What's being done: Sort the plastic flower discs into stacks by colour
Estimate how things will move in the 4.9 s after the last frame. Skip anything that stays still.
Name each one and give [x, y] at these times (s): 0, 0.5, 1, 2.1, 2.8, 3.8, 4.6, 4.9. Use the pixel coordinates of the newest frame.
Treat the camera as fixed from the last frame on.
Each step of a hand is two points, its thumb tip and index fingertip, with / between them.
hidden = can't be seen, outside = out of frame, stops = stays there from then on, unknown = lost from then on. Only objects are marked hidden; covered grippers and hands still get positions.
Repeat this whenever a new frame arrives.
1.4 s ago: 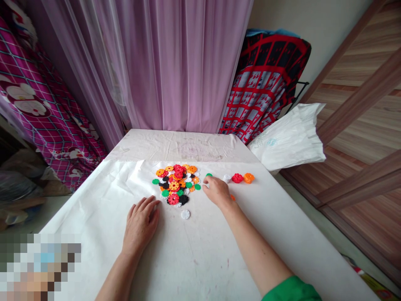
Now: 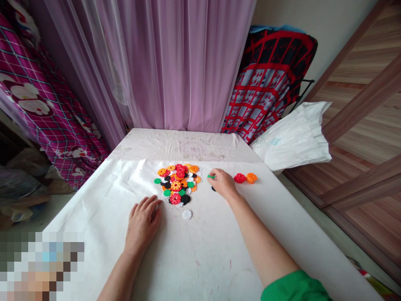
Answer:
small black flower disc: [185, 199] [191, 197] [208, 194] [214, 188] [214, 188] [214, 188] hidden hidden
small green flower disc: [182, 192] [182, 192] [182, 192] [192, 195] [211, 176] stops
small black flower disc: hidden hidden [196, 196] [196, 196] [196, 196] [195, 196] [215, 186] [215, 186]
right hand: [209, 179]/[209, 178] [189, 198]/[188, 195] [208, 198]/[208, 190] [195, 196]/[194, 190] [215, 177]/[214, 171] [197, 197]/[196, 193] [216, 188]/[216, 184] [215, 190]/[211, 187]

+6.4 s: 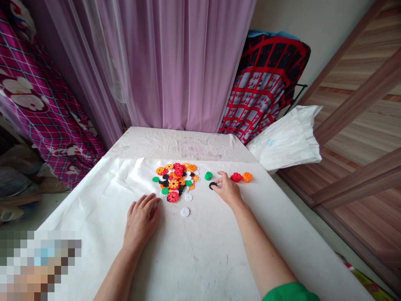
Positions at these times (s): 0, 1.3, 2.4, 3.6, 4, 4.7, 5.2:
large red flower disc: [173, 196] [173, 196] [172, 198] [202, 200] stops
left hand: [156, 206]/[159, 200] [156, 207]/[160, 200] [156, 206]/[160, 200] [157, 211]/[160, 204] [159, 224]/[163, 214] [156, 224]/[162, 216] [159, 225]/[163, 217]
right hand: [213, 186]/[216, 174] [189, 213]/[189, 200] [171, 202]/[171, 193] [211, 215]/[207, 216] [210, 213]/[207, 214] [226, 201]/[232, 190] [224, 198]/[226, 190]

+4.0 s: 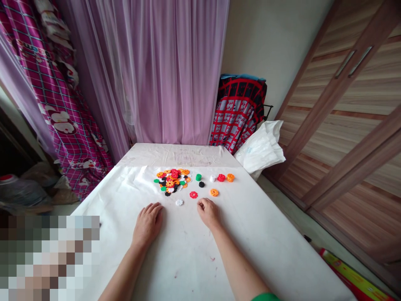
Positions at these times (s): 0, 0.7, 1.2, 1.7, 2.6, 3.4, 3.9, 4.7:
large orange flower disc: [215, 192] [214, 192] [214, 192] [204, 196] stops
large red flower disc: hidden hidden hidden [175, 176] [175, 176] [175, 178] [176, 180] [195, 188]
left hand: [160, 212]/[163, 207] [157, 213]/[162, 208] [160, 213]/[163, 209] [158, 210]/[161, 206] [155, 196]/[153, 190] [147, 190]/[149, 190] stops
right hand: [201, 206]/[198, 207] [214, 197]/[218, 188] [212, 195]/[214, 189] [203, 200]/[203, 192] [210, 194]/[208, 193] [174, 181]/[171, 174] [180, 180]/[177, 182] [195, 191]/[193, 183]

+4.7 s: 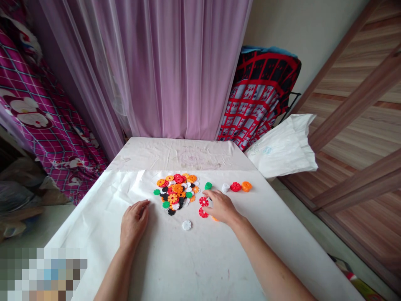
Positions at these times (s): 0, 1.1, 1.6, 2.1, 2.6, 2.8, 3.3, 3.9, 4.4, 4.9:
large red flower disc: [204, 201] [203, 211] stops
large orange flower disc: [177, 189] [177, 189] [178, 189] [180, 188] [221, 208] [218, 211] [216, 214] [217, 215] [215, 215] [214, 216]
large orange flower disc: hidden hidden hidden hidden [176, 188] [176, 188] [176, 188] [176, 188] [176, 189] [187, 185]
right hand: [205, 206]/[202, 194] [203, 215]/[200, 205] [179, 193]/[175, 185] [179, 192]/[177, 183] [222, 213]/[216, 201] [221, 216]/[213, 204] [216, 219]/[208, 209] [216, 220]/[211, 211] [180, 192]/[174, 187] [187, 190]/[182, 183]

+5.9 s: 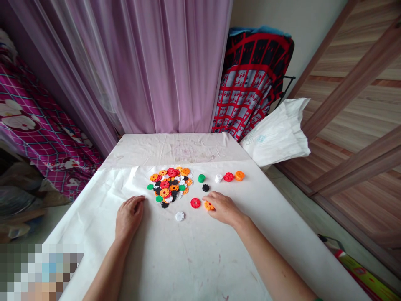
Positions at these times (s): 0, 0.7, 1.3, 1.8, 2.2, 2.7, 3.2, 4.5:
large white flower disc: [180, 217] [180, 217] [180, 217] [180, 217] [180, 217] [180, 217] [179, 217] [176, 226]
white flower disc: hidden hidden hidden hidden hidden hidden [186, 200] [180, 211]
left hand: [140, 202]/[144, 199] [161, 177]/[159, 170] [180, 189]/[183, 179] [163, 205]/[162, 189] [179, 198]/[178, 185] [169, 203]/[166, 188] [139, 212]/[141, 201] [134, 211]/[134, 200]
right hand: [213, 210]/[202, 201] [218, 196]/[215, 198] [217, 196]/[215, 200] [217, 196]/[215, 200] [217, 195]/[215, 200] [224, 195]/[221, 197] [182, 220]/[184, 212] [182, 212]/[180, 206]

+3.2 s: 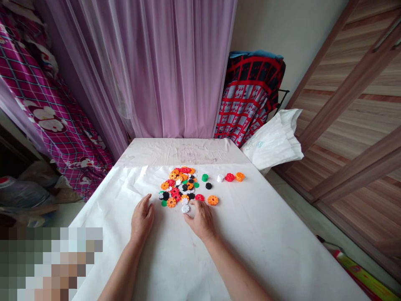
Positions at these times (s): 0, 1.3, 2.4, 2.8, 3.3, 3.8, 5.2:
large white flower disc: [185, 209] [182, 218] [180, 212] stops
white flower disc: [191, 196] [186, 204] [180, 210] stops
left hand: [150, 204]/[151, 195] [145, 203]/[145, 194] [147, 204]/[149, 195] [148, 204]/[149, 195] [148, 203]/[150, 195] [148, 204]/[150, 196] [176, 215]/[168, 194]
right hand: [187, 213]/[189, 205] [187, 206]/[185, 201] [180, 214]/[179, 206] [189, 203]/[185, 198] [184, 204]/[185, 198] [182, 207]/[182, 201] [185, 206]/[185, 199]

